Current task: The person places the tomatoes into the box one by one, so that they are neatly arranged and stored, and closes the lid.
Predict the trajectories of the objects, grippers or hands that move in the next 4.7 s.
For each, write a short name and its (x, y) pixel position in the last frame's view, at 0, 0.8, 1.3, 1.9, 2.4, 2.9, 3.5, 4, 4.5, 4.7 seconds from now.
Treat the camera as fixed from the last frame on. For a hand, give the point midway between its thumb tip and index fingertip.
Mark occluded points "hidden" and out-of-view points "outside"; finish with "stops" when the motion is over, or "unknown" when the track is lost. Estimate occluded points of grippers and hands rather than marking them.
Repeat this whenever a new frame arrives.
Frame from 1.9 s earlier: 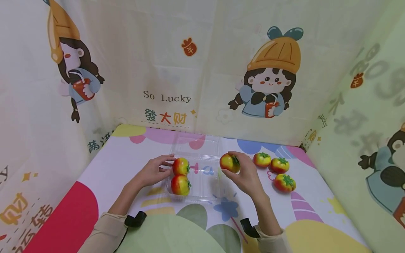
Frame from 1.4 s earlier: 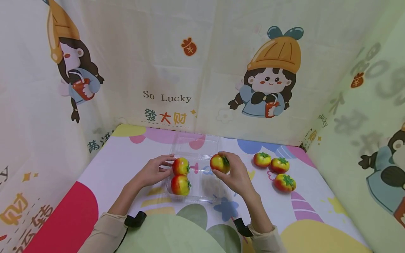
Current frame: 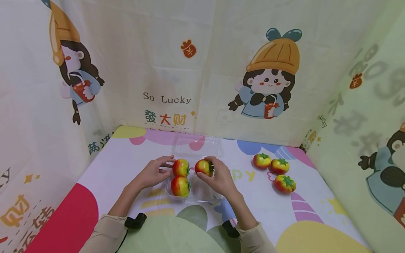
right hand: (200, 168) (197, 167) (197, 168) (204, 165) (213, 163) (222, 162) (231, 164) (238, 166) (247, 167) (250, 167)

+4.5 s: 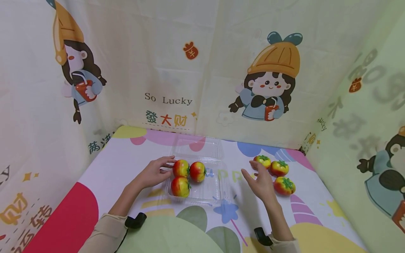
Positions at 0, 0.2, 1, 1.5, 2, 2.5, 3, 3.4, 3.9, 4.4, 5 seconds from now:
right hand: (247, 168) (250, 169) (263, 172) (272, 174) (277, 176) (281, 179) (282, 182) (282, 183) (284, 185) (284, 185) (282, 182)

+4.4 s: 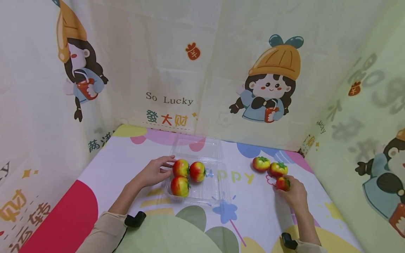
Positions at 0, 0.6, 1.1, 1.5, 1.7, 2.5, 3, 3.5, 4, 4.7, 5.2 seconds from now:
red and yellow tomato: (283, 184) (282, 182) (277, 179) (275, 176) (273, 176) (266, 174) (262, 172) (257, 171) (252, 170) (240, 170) (234, 170)
right hand: (283, 186) (281, 184) (277, 181) (273, 178) (271, 177) (265, 174) (261, 173) (255, 172) (250, 171) (238, 171) (232, 172)

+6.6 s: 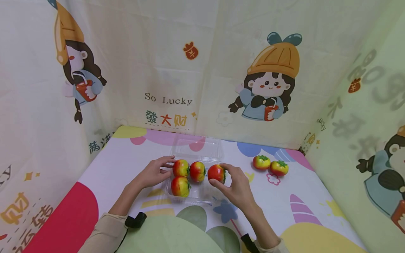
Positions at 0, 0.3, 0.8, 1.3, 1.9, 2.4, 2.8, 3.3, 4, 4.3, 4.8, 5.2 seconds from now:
red and yellow tomato: (216, 174) (212, 177) (207, 180) (202, 183) (199, 186) stops
right hand: (214, 175) (210, 178) (205, 182) (200, 185) (196, 187) (195, 188) (195, 188) (198, 187) (196, 188) (197, 187) (205, 184) (215, 181)

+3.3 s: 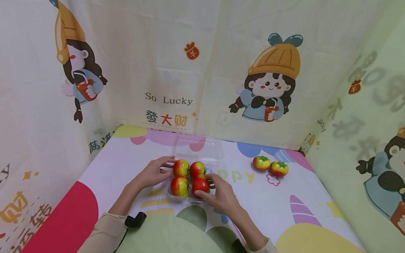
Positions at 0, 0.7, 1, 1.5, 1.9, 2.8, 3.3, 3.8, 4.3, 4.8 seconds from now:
right hand: (198, 187) (196, 188) (197, 187) (206, 184) (215, 182) (231, 176) (236, 173) (241, 171) (246, 168) (251, 167)

